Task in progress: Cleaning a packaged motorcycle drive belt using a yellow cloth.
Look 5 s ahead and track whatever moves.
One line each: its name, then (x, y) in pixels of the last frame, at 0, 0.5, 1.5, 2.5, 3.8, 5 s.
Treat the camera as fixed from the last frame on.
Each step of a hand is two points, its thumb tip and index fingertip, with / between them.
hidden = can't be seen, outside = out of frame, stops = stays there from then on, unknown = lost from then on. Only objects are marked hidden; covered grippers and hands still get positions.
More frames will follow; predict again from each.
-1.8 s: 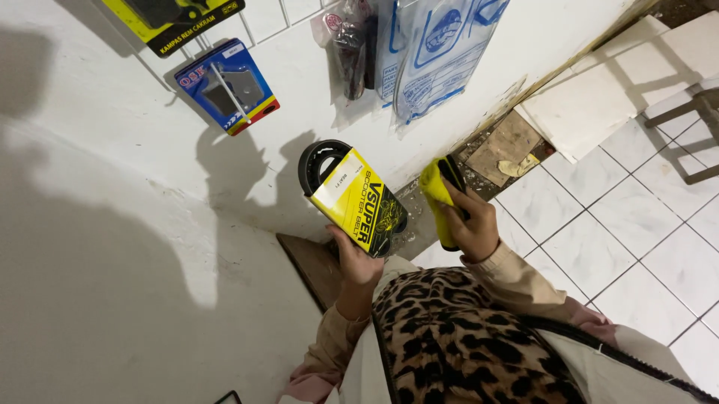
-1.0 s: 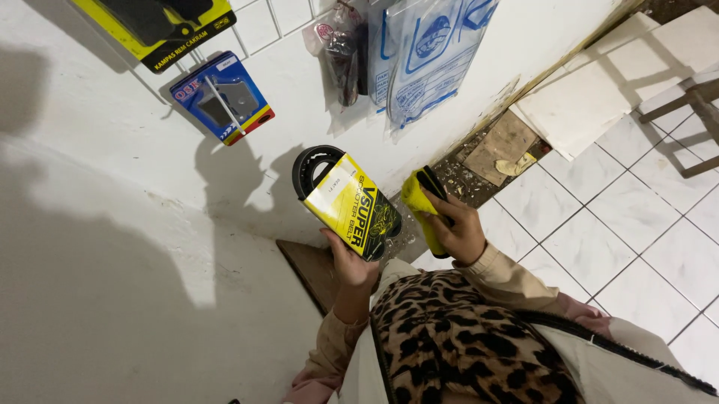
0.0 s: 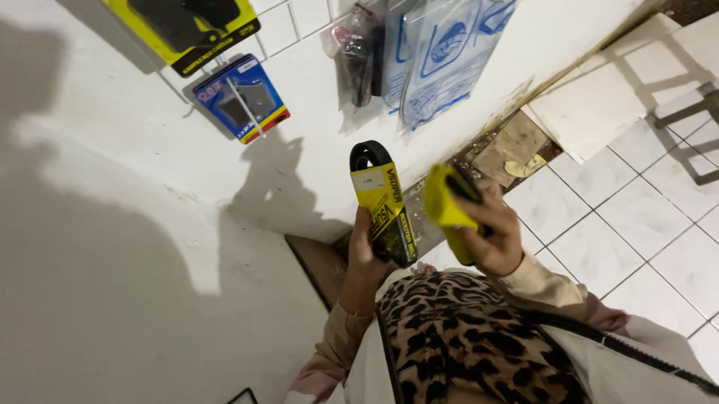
black drive belt in yellow sleeve: (382, 204) (395, 205) (413, 220) (409, 205) (412, 193) (404, 237)
yellow cloth with black trim: (452, 209) (404, 257) (457, 191) (404, 261) (418, 235) (428, 204)
left hand: (360, 210)/(379, 197) (378, 207)/(406, 211) (397, 210)/(408, 221) (400, 222)/(410, 209) (393, 214)/(405, 208) (390, 217)/(396, 206)
right hand: (451, 228)/(447, 205) (427, 276)/(401, 259) (459, 206)/(455, 183) (424, 286)/(403, 268) (430, 251)/(416, 233) (433, 240)/(422, 218)

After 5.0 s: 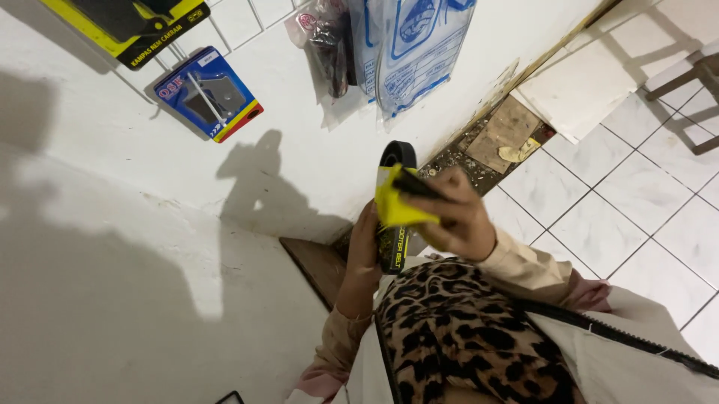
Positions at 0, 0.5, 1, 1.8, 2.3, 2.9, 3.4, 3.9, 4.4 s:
black drive belt in yellow sleeve: (391, 233) (380, 203) (382, 229) (423, 263) (427, 266) (418, 253) (418, 251) (431, 263) (426, 267)
yellow cloth with black trim: (404, 199) (389, 252) (419, 200) (438, 202) (431, 208) (450, 199) (443, 198) (438, 209) (434, 215)
left hand: (375, 215)/(381, 203) (365, 213)/(374, 201) (364, 226)/(364, 203) (399, 253)/(408, 228) (408, 261)/(412, 237) (396, 247)/(399, 223) (395, 245)/(397, 221) (406, 253)/(406, 238) (400, 253)/(401, 234)
right hand: (413, 234)/(400, 213) (407, 264)/(389, 245) (421, 223)/(416, 199) (441, 199)/(422, 198) (432, 208)/(412, 205) (456, 200)/(431, 196) (449, 202)/(430, 191) (446, 213)/(424, 207) (444, 209)/(420, 206)

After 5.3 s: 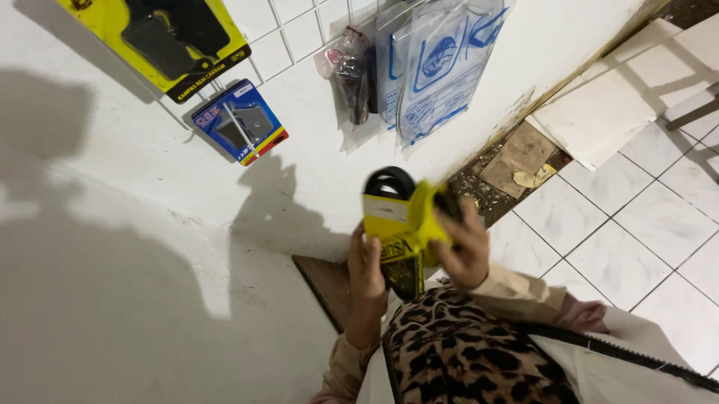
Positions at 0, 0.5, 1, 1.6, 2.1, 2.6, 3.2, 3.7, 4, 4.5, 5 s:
black drive belt in yellow sleeve: (392, 232) (384, 223) (391, 222) (414, 206) (405, 246) (406, 239) (406, 228) (403, 245) (405, 227) (408, 229) (404, 222)
yellow cloth with black trim: (431, 218) (399, 287) (390, 296) (394, 245) (415, 204) (443, 180) (464, 172) (412, 221) (397, 280) (394, 286) (408, 256)
left hand: (376, 238)/(372, 216) (380, 240)/(395, 227) (393, 233)/(400, 215) (395, 228)/(402, 213) (372, 250)/(382, 234) (406, 249)/(418, 227) (395, 243)/(415, 256) (404, 250)/(444, 247) (398, 254)/(434, 240) (377, 281)/(399, 255) (420, 265)/(424, 230)
right hand: (428, 238)/(428, 214) (416, 311)/(397, 295) (414, 317)/(387, 304) (410, 265)/(393, 250) (425, 235)/(418, 214) (439, 207)/(438, 185) (458, 178)/(468, 151) (420, 244)/(409, 231) (416, 289)/(398, 281) (412, 290)/(398, 288) (423, 274)/(409, 268)

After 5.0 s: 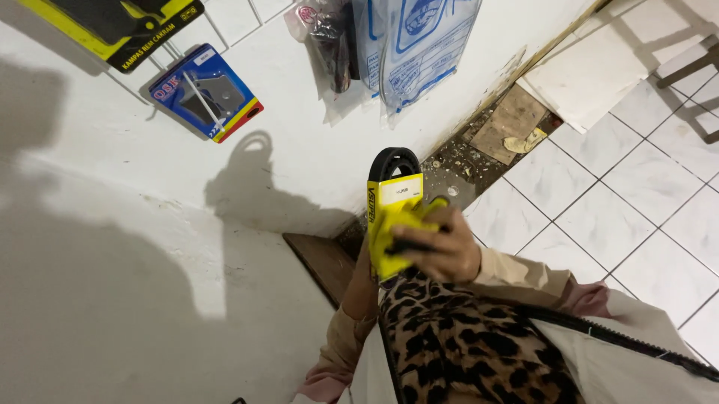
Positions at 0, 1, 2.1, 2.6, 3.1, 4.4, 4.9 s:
black drive belt in yellow sleeve: (394, 204) (376, 202) (347, 201) (357, 200) (370, 202) (398, 196) (416, 181)
yellow cloth with black trim: (399, 239) (392, 261) (394, 215) (380, 243) (372, 256) (384, 237) (395, 211)
left hand: (412, 247)/(415, 211) (350, 227)/(382, 214) (345, 244)/(352, 221) (338, 242)/(368, 228) (355, 236)/(372, 220) (386, 243)/(381, 224) (388, 239)/(390, 223)
right hand: (414, 257)/(400, 251) (408, 271)/(398, 264) (401, 243)/(390, 225) (395, 257)/(383, 245) (392, 270)/(375, 261) (399, 255)/(385, 245) (409, 230)/(393, 220)

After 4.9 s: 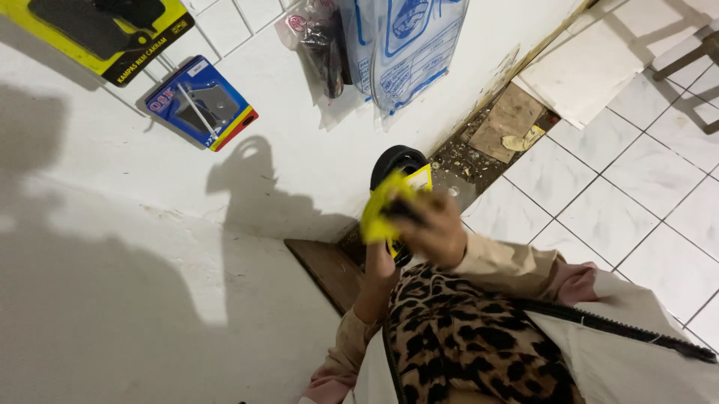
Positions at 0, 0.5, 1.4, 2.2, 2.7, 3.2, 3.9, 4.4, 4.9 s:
black drive belt in yellow sleeve: (411, 180) (403, 216) (412, 213) (423, 185) (420, 164) (406, 232) (409, 215) (405, 231) (403, 214)
yellow cloth with black trim: (389, 208) (414, 172) (426, 153) (390, 210) (401, 191) (410, 181) (429, 150) (402, 186) (458, 134)
left hand: (385, 238)/(387, 222) (370, 231)/(391, 216) (378, 228)/(399, 221) (385, 233)/(404, 219) (388, 232)/(406, 220) (389, 233)/(404, 224) (377, 229)/(402, 229) (378, 229)/(394, 220) (368, 238)/(390, 214)
right hand: (403, 226)/(387, 217) (418, 197)/(408, 181) (423, 178)/(416, 162) (404, 234)/(389, 223) (418, 225)/(401, 206) (419, 204)/(408, 195) (424, 175)/(422, 153) (411, 212)/(400, 192) (453, 141)/(456, 114)

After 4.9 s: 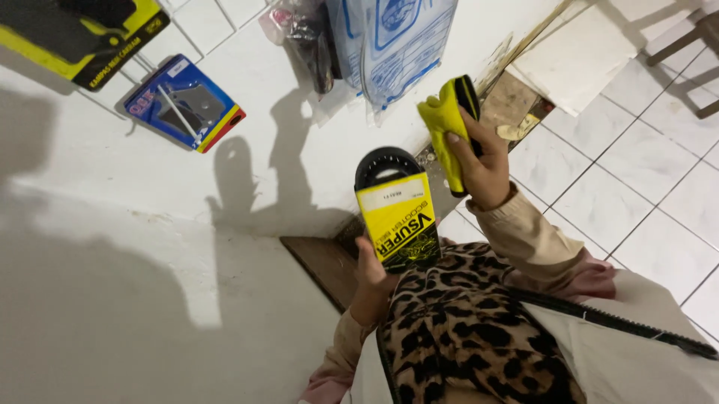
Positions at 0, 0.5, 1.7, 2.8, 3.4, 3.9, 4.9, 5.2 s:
black drive belt in yellow sleeve: (398, 211) (383, 195) (411, 258) (356, 255) (338, 254) (352, 259) (411, 247) (434, 267)
yellow cloth with black trim: (451, 129) (382, 248) (418, 196) (398, 176) (376, 190) (392, 199) (413, 192) (408, 217)
left hand: (362, 236)/(385, 211) (370, 223)/(374, 202) (389, 237)/(399, 221) (336, 239)/(368, 237) (362, 258)/(361, 211) (357, 239)/(371, 246) (389, 237)/(396, 227) (418, 256)/(416, 244)
right hand: (446, 136)/(449, 109) (407, 269)/(385, 257) (438, 215)/(413, 189) (391, 178)/(396, 152) (375, 200)/(384, 164) (370, 229)/(374, 181) (414, 193)/(392, 179) (403, 213)/(388, 217)

